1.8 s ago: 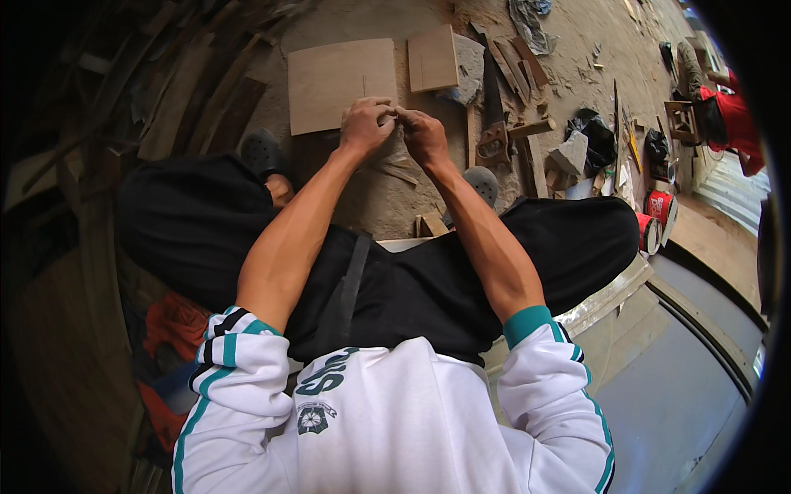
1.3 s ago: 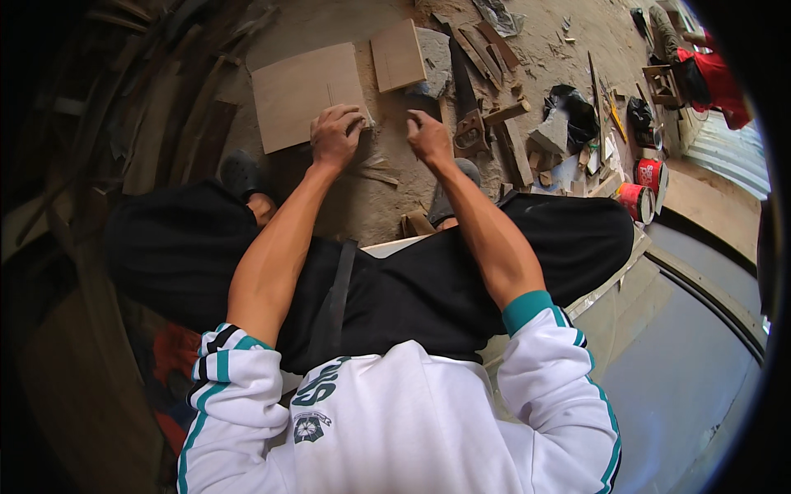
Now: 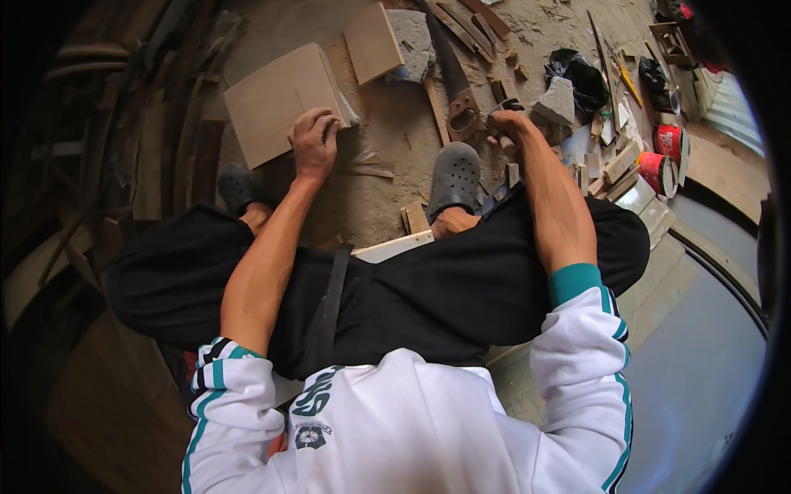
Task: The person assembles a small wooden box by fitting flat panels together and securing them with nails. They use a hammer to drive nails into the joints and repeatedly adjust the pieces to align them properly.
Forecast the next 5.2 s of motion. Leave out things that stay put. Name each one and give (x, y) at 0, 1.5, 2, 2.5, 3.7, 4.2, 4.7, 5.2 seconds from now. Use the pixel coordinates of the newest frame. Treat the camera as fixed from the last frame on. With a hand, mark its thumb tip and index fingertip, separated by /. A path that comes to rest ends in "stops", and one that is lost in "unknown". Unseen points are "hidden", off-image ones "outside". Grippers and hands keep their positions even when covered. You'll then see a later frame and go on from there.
claw hammer with wooden handle: (506, 114) (346, 140) (352, 139) (374, 125) (388, 112) (341, 126) (350, 118) (359, 81)
left hand: (338, 125)/(335, 120) (355, 125)/(353, 115) (354, 126)/(352, 115) (350, 124)/(349, 117) (346, 117)/(344, 110) (350, 117)/(349, 108) (349, 116)/(348, 108) (345, 121)/(346, 109)
right hand: (490, 123)/(489, 128) (373, 153)/(383, 141) (373, 152)/(385, 143) (365, 134)/(373, 133) (383, 120)/(393, 119) (366, 142)/(377, 131) (365, 133)/(377, 124) (359, 99)/(357, 89)

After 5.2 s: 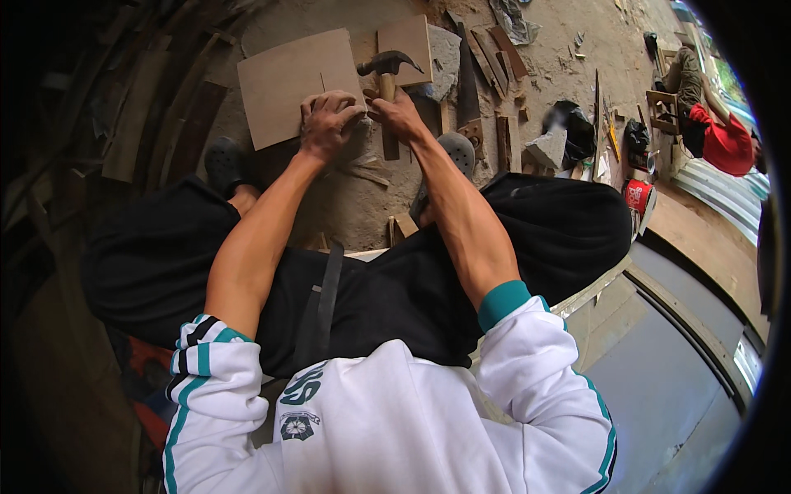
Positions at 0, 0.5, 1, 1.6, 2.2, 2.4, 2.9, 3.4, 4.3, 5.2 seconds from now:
claw hammer with wooden handle: (388, 86) (377, 85) (394, 122) (391, 126) (387, 126) (380, 130) (392, 126) (385, 125) (392, 118) (392, 121)
left hand: (358, 121)/(363, 110) (350, 122)/(356, 110) (359, 118)/(360, 110) (356, 117)/(359, 107) (357, 118)/(358, 108) (357, 118)/(358, 109) (346, 100)/(348, 93) (348, 92)/(345, 86) stops
right hand: (373, 102)/(370, 92) (365, 99)/(366, 94) (380, 140)/(394, 136) (379, 143)/(391, 132) (380, 148)/(390, 132) (377, 148)/(386, 137) (383, 146)/(393, 135) (377, 145)/(387, 137) (383, 139)/(392, 126) (379, 143)/(386, 134)

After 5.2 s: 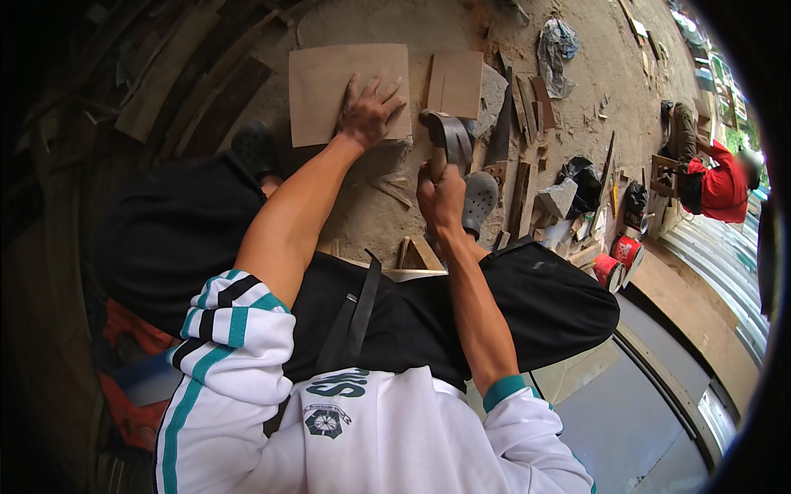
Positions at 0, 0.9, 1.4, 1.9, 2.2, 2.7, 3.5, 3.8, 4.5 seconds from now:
claw hammer with wooden handle: (442, 152) (445, 156) (433, 159) (423, 148) (427, 150) (430, 153) (414, 197) (404, 189) (416, 189)
large plywood box panel: (350, 94) (350, 94) (350, 94) (350, 94) (350, 94) (350, 94) (350, 94) (354, 91) (324, 86)
left hand: (401, 108)/(401, 102) (401, 109)/(400, 102) (402, 108)/(402, 100) (400, 107)/(400, 100) (401, 107)/(401, 101) (400, 106)/(400, 99) (393, 183)/(404, 177) (395, 148)/(408, 129) (298, 70)/(271, 72)
right hand: (426, 169)/(433, 162) (423, 174)/(432, 159) (420, 178)/(425, 163) (415, 175)/(422, 163) (419, 172)/(426, 161) (418, 177)/(424, 159) (413, 215)/(409, 220) (403, 206)/(398, 208) (411, 197)/(408, 202)

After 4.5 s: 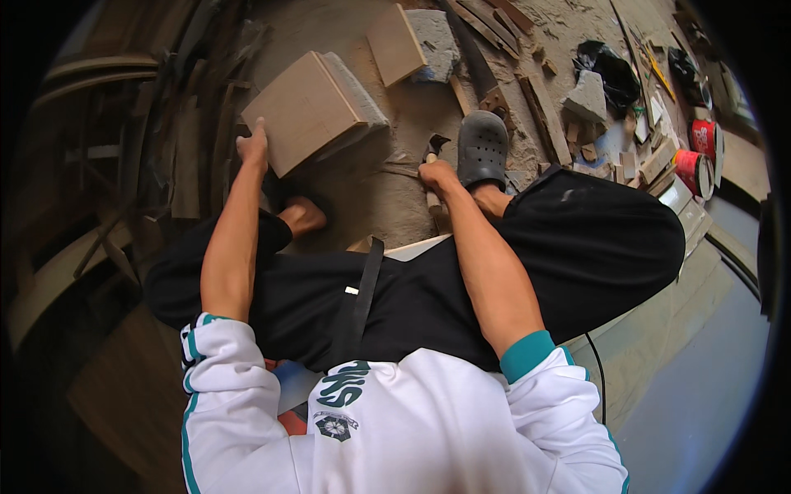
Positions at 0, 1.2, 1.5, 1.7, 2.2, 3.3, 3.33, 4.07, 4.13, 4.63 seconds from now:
claw hammer with wooden handle: (431, 161) (382, 178) (383, 173) (381, 170) (411, 143) (407, 131) stops
large plywood box panel: (303, 112) (326, 106) (328, 109) (327, 111) (323, 110) (331, 104) (332, 104) (329, 96) (333, 91) (359, 69)
left hand: (260, 119)/(245, 131) (266, 104)/(261, 103) (265, 110)/(256, 106) (262, 113)/(251, 113) (261, 109)/(251, 111) (296, 157)/(297, 159) (296, 158)/(300, 161) (301, 136)/(306, 150) (307, 130)/(313, 143) (328, 126)/(320, 116)
right hand: (421, 171)/(427, 176) (431, 175)/(440, 184) (431, 179)/(443, 187) (428, 181)/(441, 190) (449, 157)/(467, 149) (447, 45)/(457, 43) (448, 43)/(458, 41) (387, 80)/(389, 87) (396, 71)/(397, 78) (424, 58)/(419, 61)

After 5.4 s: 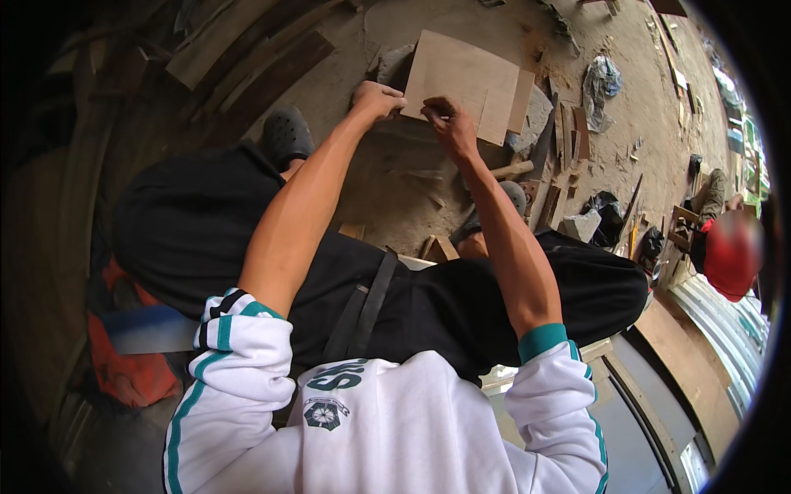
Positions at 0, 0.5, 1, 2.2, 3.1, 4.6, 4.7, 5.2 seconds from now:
left hand: (407, 102)/(403, 99) (439, 73)/(432, 41) (436, 147)/(459, 128) (399, 114)/(400, 108) (392, 115)/(394, 109) (403, 107)/(403, 101) stops
right hand: (429, 108)/(429, 100) (498, 115)/(504, 117) (497, 123)/(498, 123) (422, 110)/(423, 104) (415, 110)/(416, 107) (468, 144)/(467, 139) (484, 161)/(483, 155) (489, 187)/(490, 168)

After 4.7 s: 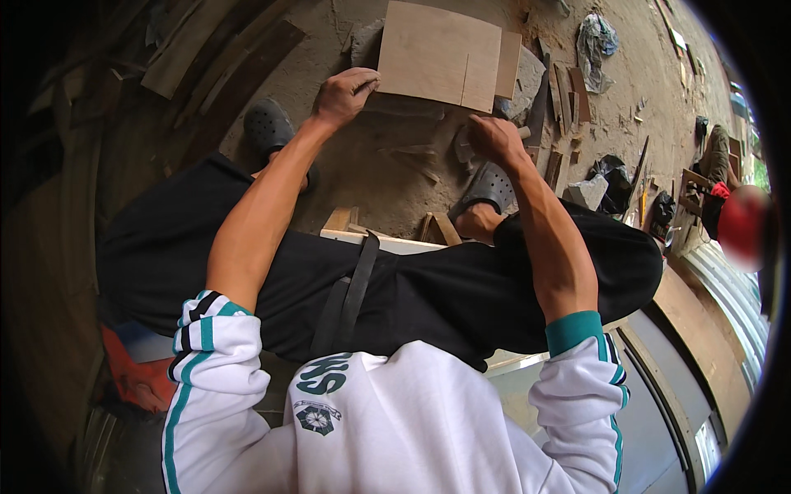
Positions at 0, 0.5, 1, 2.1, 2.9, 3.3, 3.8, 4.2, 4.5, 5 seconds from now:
claw hammer with wooden handle: (497, 141) (493, 145) (472, 155) (415, 91) (415, 102) (409, 103) (418, 98) (427, 100) (426, 103) (413, 105)
left hand: (379, 83)/(378, 77) (381, 83)/(381, 78) (381, 82)/(380, 75) (383, 86)/(384, 78) (384, 87)/(385, 79) (381, 88)/(382, 80) (382, 89)/(382, 79) (381, 60)/(379, 51) (403, 43)/(370, 27) (417, 43)/(392, 33)
right hand: (474, 131)/(473, 124) (485, 158)/(485, 138) (474, 160)/(477, 158) (408, 117)/(420, 98) (403, 124)/(418, 100) (404, 123)/(417, 99) (409, 123)/(421, 104) (417, 124)/(430, 111) (413, 125)/(426, 113) (403, 123)/(416, 107)

